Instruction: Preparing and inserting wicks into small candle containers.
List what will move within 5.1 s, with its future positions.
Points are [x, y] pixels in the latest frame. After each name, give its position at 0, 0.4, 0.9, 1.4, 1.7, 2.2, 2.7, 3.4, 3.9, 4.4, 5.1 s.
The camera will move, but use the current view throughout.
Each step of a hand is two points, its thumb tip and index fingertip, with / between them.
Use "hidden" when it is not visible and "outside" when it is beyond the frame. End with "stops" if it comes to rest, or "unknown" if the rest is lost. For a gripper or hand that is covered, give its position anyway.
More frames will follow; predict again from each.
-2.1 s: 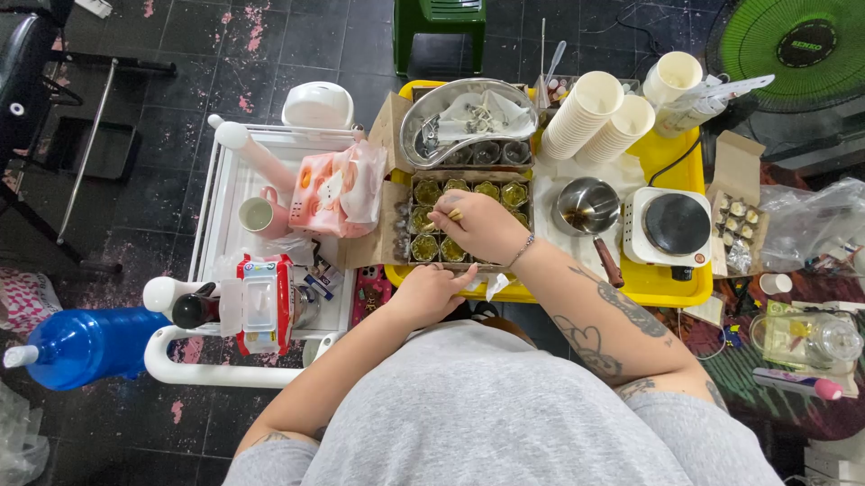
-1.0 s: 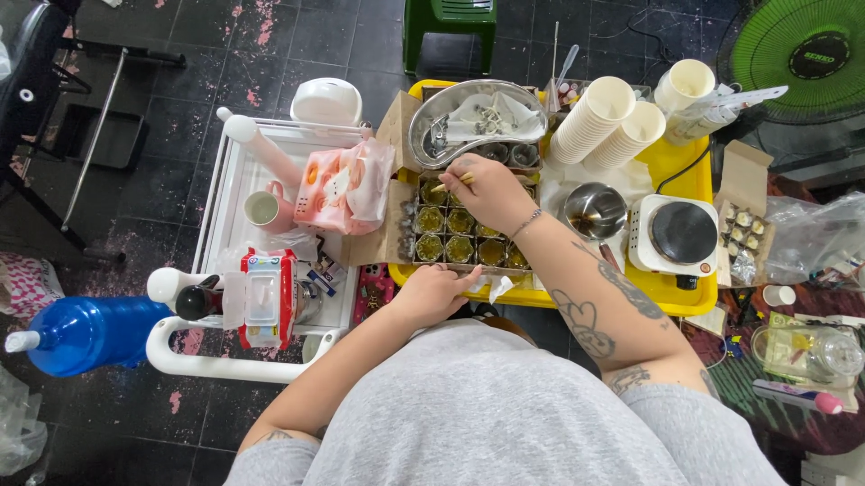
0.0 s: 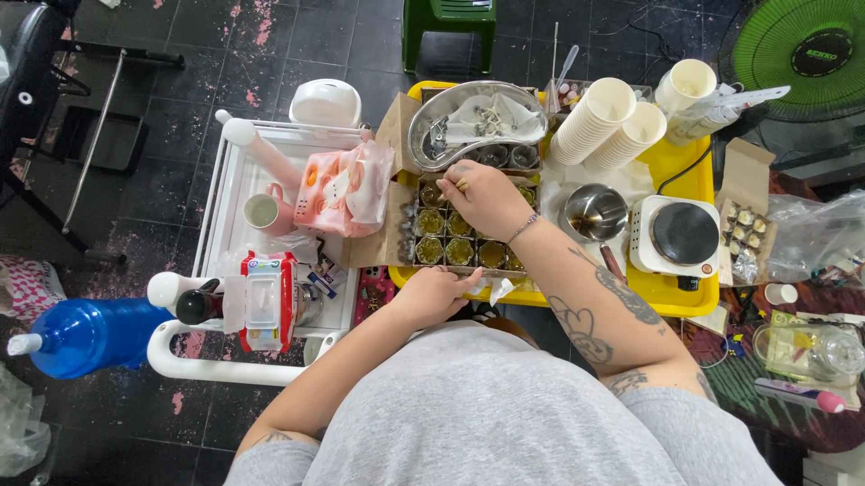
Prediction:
pair of wooden chopsticks: [456, 186] [457, 191] [493, 184] [490, 188] [497, 192] [501, 199] [502, 198] [497, 224] [493, 232] [491, 228] [529, 220]
right hand: [440, 185]/[448, 189] [443, 190]/[446, 191] [489, 174]/[495, 185] [481, 186]/[486, 189] [487, 193]/[490, 194] [488, 203]/[491, 204] [496, 197]/[501, 201] [487, 225]/[490, 226] [488, 235]/[490, 233] [487, 229]/[488, 229] [531, 213]/[530, 220]

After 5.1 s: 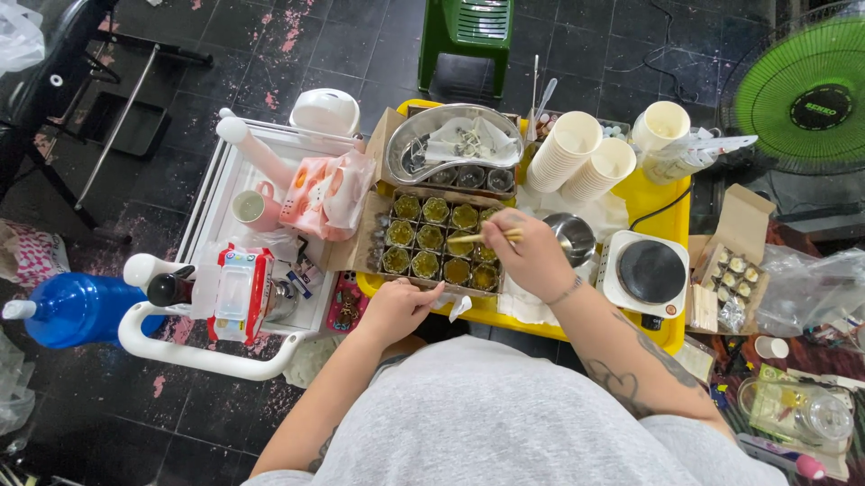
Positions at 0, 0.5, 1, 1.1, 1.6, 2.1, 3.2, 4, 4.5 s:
pair of wooden chopsticks: [485, 236] [483, 242] [489, 245] [487, 251] [509, 217] [491, 221] [495, 270] [488, 275] [485, 273]
right hand: [486, 229]/[487, 236] [478, 241]/[481, 241] [482, 242]/[487, 244] [480, 250]/[484, 252] [517, 210]/[514, 219] [484, 216]/[488, 220] [491, 269]/[496, 272] [482, 273]/[486, 276] [481, 270]/[484, 272]

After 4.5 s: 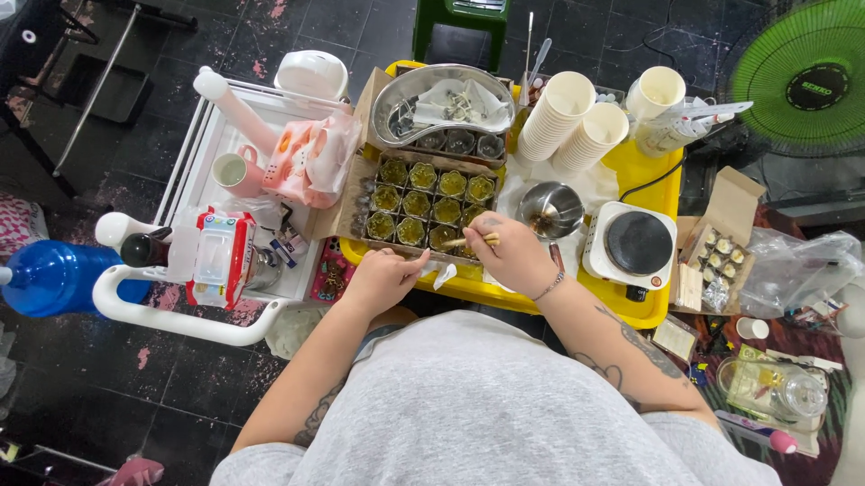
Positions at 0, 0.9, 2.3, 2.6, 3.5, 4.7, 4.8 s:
pair of wooden chopsticks: [470, 239] [517, 240] [501, 244] [501, 239] [552, 256] [518, 284] [544, 274]
right hand: [466, 235]/[470, 238] [521, 231]/[519, 243] [496, 242]/[499, 248] [496, 238]/[501, 243] [582, 246]/[570, 254] [517, 312]/[518, 302] [553, 297]/[552, 297]

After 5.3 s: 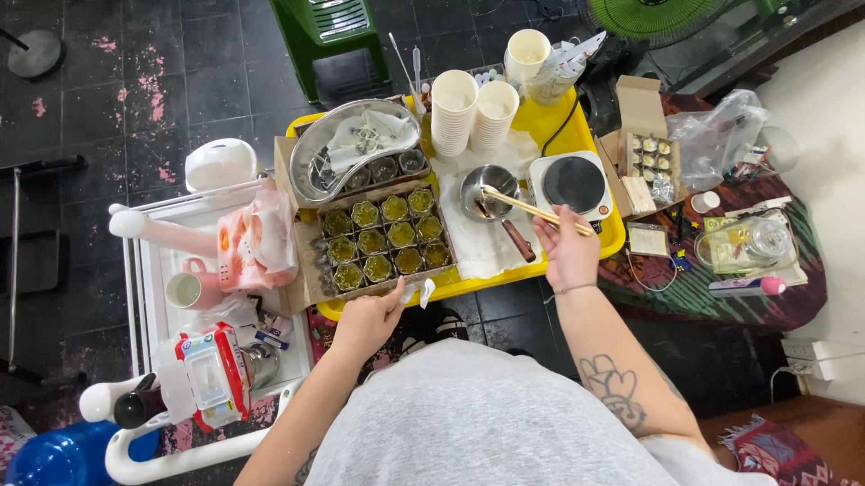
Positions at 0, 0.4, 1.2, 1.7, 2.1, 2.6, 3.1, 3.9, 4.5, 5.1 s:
pair of wooden chopsticks: [537, 212] [524, 212] stops
white candle wick with metal tab: hidden hidden hidden hidden hidden hidden hidden hidden [361, 112] [340, 111]
left hand: [400, 308]/[405, 278] [400, 310]/[404, 280] [399, 314]/[403, 281] [400, 315]/[403, 282] [400, 317]/[403, 283] [407, 297]/[412, 279] [379, 149]/[384, 144] [376, 147]/[374, 144] [380, 141]/[383, 141] [379, 132]/[380, 127]
right hand: [568, 208]/[559, 211] [546, 212]/[548, 211] [539, 230]/[546, 218] [551, 233]/[556, 228] [544, 243]/[563, 230] [566, 245]/[579, 236] [544, 217]/[546, 204] [550, 222]/[549, 215] [547, 229]/[544, 220] [544, 228]/[545, 220]

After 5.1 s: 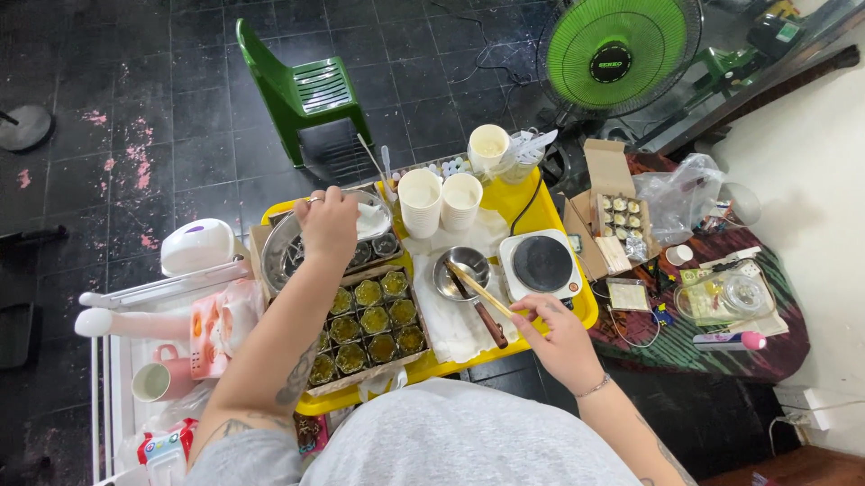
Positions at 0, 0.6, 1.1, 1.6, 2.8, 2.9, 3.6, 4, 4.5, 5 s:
white candle wick with metal tab: [309, 200] [401, 311] [414, 327] [420, 338] [422, 349] [424, 349] [434, 352] stops
left hand: [350, 217]/[351, 211] [385, 316]/[380, 316] [399, 330]/[413, 310] [421, 347]/[415, 328] [419, 355]/[424, 344] [420, 356]/[425, 345] [427, 363]/[430, 353] stops
right hand: [514, 320]/[516, 309] [425, 330]/[421, 310] [424, 336]/[426, 336] [431, 347]/[434, 347] [440, 355]/[435, 352] [443, 353]/[436, 350] [450, 355]/[450, 350] [443, 365]/[442, 351] [441, 371]/[438, 332] [442, 362]/[439, 354]

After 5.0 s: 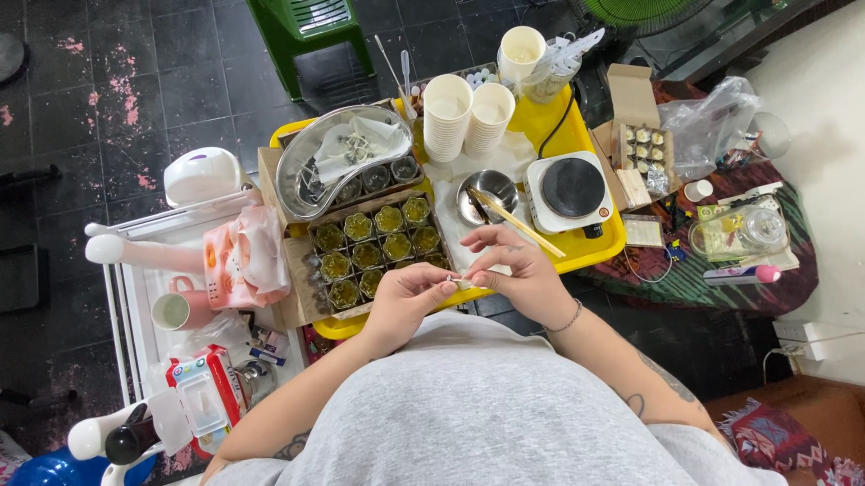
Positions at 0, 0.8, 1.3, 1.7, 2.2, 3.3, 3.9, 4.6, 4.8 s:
white candle wick with metal tab: [458, 279] [463, 284] [465, 271] [457, 273] [443, 271] [414, 208] stops
left hand: [450, 286]/[459, 281] [448, 288]/[458, 290] [444, 281]/[455, 283] [444, 281]/[455, 279] [434, 282]/[446, 269] [370, 274]/[382, 265] [372, 276]/[381, 265] stops
right hand: [472, 284]/[469, 276] [473, 271]/[469, 277] [480, 264]/[466, 259] [470, 270]/[466, 259] [456, 271]/[452, 258] [416, 206]/[418, 202] [420, 209]/[422, 205] stops

